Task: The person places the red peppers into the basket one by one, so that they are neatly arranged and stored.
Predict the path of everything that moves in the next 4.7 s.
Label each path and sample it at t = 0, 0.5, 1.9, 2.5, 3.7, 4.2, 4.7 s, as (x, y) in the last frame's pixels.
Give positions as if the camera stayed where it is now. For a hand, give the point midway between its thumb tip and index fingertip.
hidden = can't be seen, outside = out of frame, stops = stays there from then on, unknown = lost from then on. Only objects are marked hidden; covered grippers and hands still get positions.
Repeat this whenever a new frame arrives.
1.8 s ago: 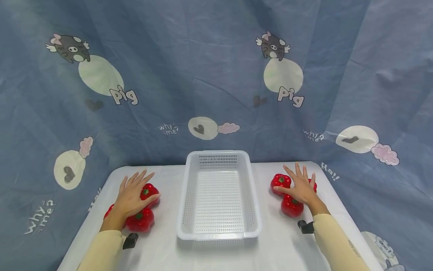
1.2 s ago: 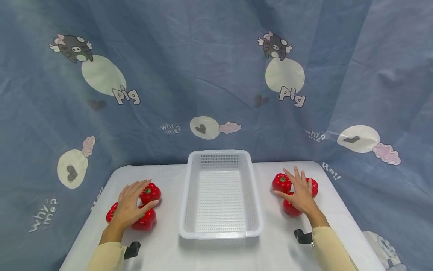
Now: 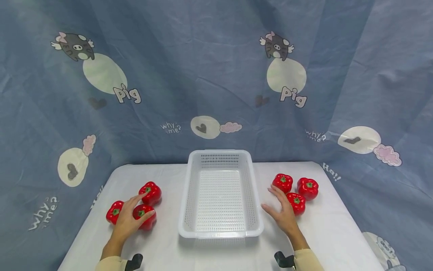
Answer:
red bell pepper: (144, 218) (144, 218) (147, 217) (147, 216) (148, 215) (149, 204) (158, 192)
left hand: (145, 203) (147, 207) (149, 212) (147, 215) (148, 212) (149, 202) (157, 188)
right hand: (258, 195) (252, 199) (250, 201) stops

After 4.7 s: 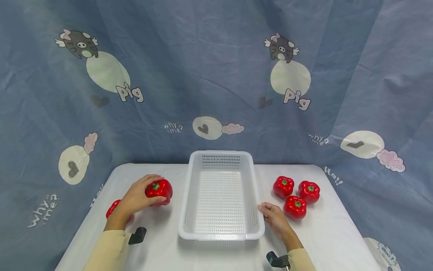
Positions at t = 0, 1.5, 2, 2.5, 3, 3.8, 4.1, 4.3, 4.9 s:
red bell pepper: (159, 192) (192, 165) (204, 163) (208, 166) (208, 168) stops
left hand: (158, 188) (190, 162) (202, 161) (205, 164) stops

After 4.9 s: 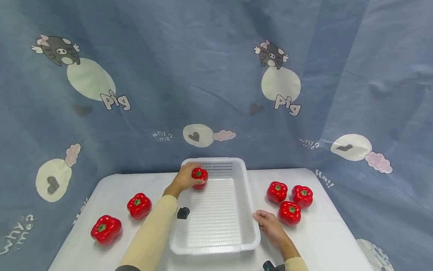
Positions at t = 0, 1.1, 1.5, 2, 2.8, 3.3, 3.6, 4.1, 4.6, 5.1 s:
red bell pepper: (106, 230) (106, 230) (106, 230) (106, 230) (107, 229) (107, 228) (107, 227) (113, 223) (122, 215) (134, 206)
left hand: (196, 173) (140, 193) (116, 208) (105, 217) (108, 218) (106, 219) (103, 222) (109, 219) (120, 212) (131, 202)

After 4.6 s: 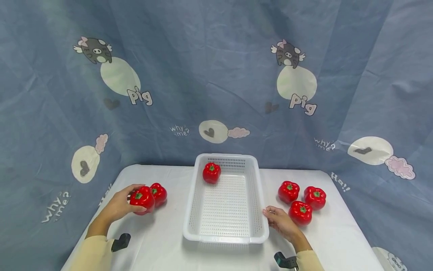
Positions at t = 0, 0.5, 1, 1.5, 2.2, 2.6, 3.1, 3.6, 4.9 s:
red bell pepper: (142, 199) (153, 191) (167, 184) (183, 183) (197, 182) (202, 184) (205, 185) (207, 186) (209, 189)
left hand: (139, 197) (150, 189) (164, 181) (180, 180) (193, 178) (198, 181) (202, 182) (204, 184) (205, 187)

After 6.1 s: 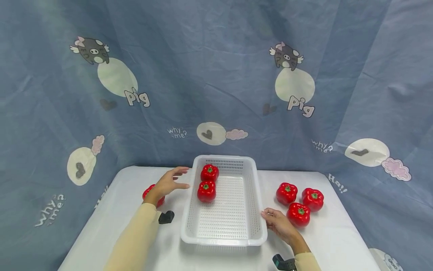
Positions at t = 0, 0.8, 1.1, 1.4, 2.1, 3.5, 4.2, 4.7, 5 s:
red bell pepper: (153, 196) (153, 196) (153, 196) (152, 196) (154, 197) (159, 195) (168, 192) (179, 194) (186, 196)
left hand: (183, 177) (151, 185) (148, 189) (148, 191) (150, 193) (155, 190) (163, 186) (175, 189) (183, 192)

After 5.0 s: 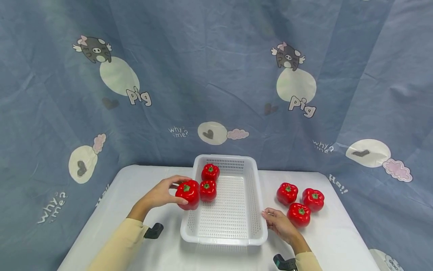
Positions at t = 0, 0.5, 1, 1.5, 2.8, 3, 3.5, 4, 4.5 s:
red bell pepper: (187, 194) (199, 197) (205, 201) (206, 204) (204, 208) (204, 209) stops
left hand: (184, 191) (194, 193) (200, 196) (202, 200) (200, 206) stops

